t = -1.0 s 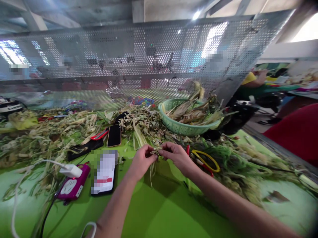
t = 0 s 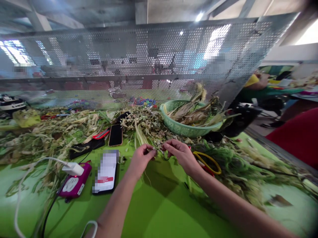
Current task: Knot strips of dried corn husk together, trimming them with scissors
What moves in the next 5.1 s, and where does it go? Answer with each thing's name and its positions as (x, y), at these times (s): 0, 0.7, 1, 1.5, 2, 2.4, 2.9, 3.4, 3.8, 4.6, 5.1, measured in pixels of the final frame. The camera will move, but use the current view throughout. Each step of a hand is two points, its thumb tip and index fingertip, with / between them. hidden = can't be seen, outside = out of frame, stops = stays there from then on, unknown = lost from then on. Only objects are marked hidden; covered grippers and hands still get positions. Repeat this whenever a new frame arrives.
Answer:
left hand: (158, 150)/(155, 150) (159, 152)/(156, 153) (159, 151)/(157, 151) (160, 154)/(158, 152) (163, 155)/(160, 153) (161, 154)/(160, 153) (161, 153)/(161, 154) (161, 153)/(161, 154) (159, 153)/(159, 155) (154, 147)/(154, 147) (157, 149)/(154, 148)
right hand: (164, 145)/(163, 147) (162, 149)/(162, 150) (161, 148)/(163, 149) (163, 146)/(164, 150) (162, 148)/(166, 153) (163, 146)/(167, 152) (162, 147)/(167, 153) (162, 146)/(166, 153) (162, 146)/(164, 154) (162, 146)/(162, 153) (156, 157)/(158, 157)

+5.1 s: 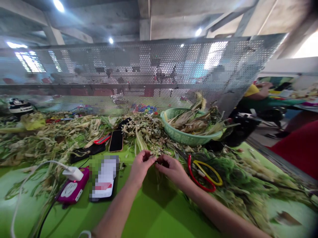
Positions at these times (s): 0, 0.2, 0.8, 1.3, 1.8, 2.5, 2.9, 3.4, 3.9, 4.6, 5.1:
left hand: (157, 156)/(153, 155) (155, 156)/(152, 156) (145, 149)/(147, 153) unknown
right hand: (155, 164)/(158, 165) (158, 163)/(160, 165) (157, 163)/(160, 166) (158, 159)/(160, 162) (158, 159)/(160, 163) (159, 159)/(162, 162) (158, 163)/(159, 165) (157, 163)/(159, 167) (157, 162)/(160, 166) (161, 156)/(163, 159) (161, 155)/(162, 159)

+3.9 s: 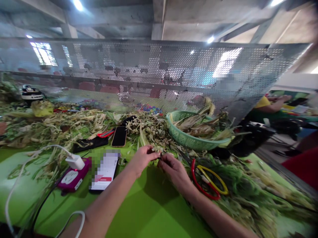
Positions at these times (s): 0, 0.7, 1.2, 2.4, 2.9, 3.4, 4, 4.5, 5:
knotted corn husk strip: (159, 156) (163, 157) (162, 157) (163, 155) stops
left hand: (164, 153)/(161, 151) (166, 156)/(164, 155) (163, 154)/(161, 154) (162, 154)/(160, 155) (163, 153)/(162, 154) (164, 156)/(162, 155) (164, 154)/(161, 152) (165, 157)/(164, 157) (164, 156)/(164, 158)
right hand: (160, 160)/(163, 166) (165, 155)/(167, 159) (166, 154)/(166, 159) (166, 154)/(169, 158) (167, 153)/(169, 158) (165, 154)/(168, 158) (168, 152)/(166, 157) (168, 153)/(169, 156) (169, 151)/(170, 157)

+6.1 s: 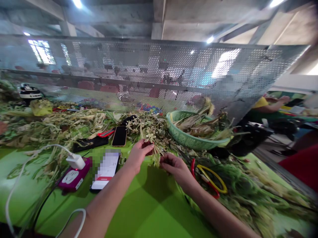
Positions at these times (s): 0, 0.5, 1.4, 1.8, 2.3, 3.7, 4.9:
broad pale corn husk: hidden hidden hidden hidden hidden (166, 115) (157, 134)
left hand: (156, 146)/(153, 143) (152, 142)/(148, 140) (162, 152)/(160, 147) (162, 149)/(161, 149) (160, 147)/(160, 147) (170, 170)/(171, 171) unknown
right hand: (160, 163)/(162, 163) (161, 160)/(162, 162) (163, 158)/(162, 158) (164, 157)/(164, 160) (162, 161)/(161, 163) (164, 118)/(164, 116) (160, 146)/(162, 147)

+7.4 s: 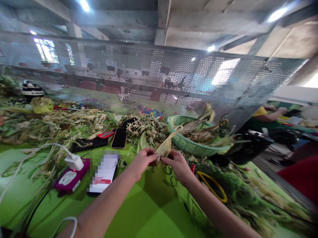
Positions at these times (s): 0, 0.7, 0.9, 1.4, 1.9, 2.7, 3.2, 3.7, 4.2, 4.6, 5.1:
broad pale corn husk: (164, 147) (160, 144) (165, 144) (174, 141) (163, 141) (160, 147) (161, 146) (166, 149) (176, 142) (166, 147) (158, 144)
thin pale corn husk strips: hidden hidden (152, 155) (115, 131) (147, 141) (153, 155) (154, 157) (147, 148) (116, 140) (143, 143) (151, 151)
left hand: (161, 154)/(156, 155) (159, 152)/(160, 156) (155, 147)/(155, 154) (113, 123)/(115, 129) (154, 147)/(154, 148) (161, 154)/(157, 155) (163, 156)/(164, 156) (154, 146)/(151, 151) (111, 122)/(110, 123) (149, 147)/(148, 146) (159, 153)/(158, 152)
right hand: (160, 158)/(158, 154) (162, 156)/(161, 155) (166, 153)/(168, 155) (173, 150)/(176, 153) (165, 152)/(164, 154) (161, 158)/(161, 159) (162, 158)/(163, 161) (163, 153)/(167, 158) (172, 149)/(175, 154) (162, 152)/(162, 155) (160, 157)/(163, 157)

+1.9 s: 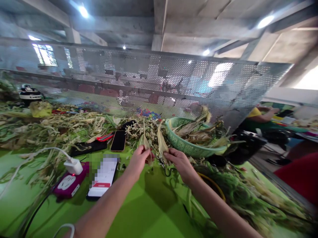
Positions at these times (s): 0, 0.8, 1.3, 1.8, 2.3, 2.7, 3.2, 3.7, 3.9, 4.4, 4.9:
broad pale corn husk: (162, 143) (158, 149) (159, 148) (164, 151) (174, 144) (164, 149) (157, 146) (157, 147) (157, 147) (165, 151) (175, 145)
thin pale corn husk strips: (146, 143) (152, 158) (153, 159) (146, 150) (115, 143) (142, 145) (150, 154) (151, 156) (151, 156) (139, 141) (110, 129)
left hand: (152, 149)/(153, 150) (159, 156)/(156, 157) (162, 158)/(163, 157) (153, 149)/(150, 153) (111, 125)/(110, 126) (148, 149)/(147, 148) (158, 155)/(157, 155) (160, 157)/(160, 157) (161, 157)/(161, 156) (144, 139)/(142, 146) (110, 125)/(109, 132)
right hand: (164, 154)/(163, 156) (159, 159)/(160, 161) (161, 160)/(162, 163) (162, 155)/(165, 160) (170, 151)/(174, 155) (161, 154)/(161, 157) (158, 158)/(161, 158) (160, 161)/(161, 161) (160, 161)/(162, 161) (169, 153)/(170, 153) (173, 151)/(175, 153)

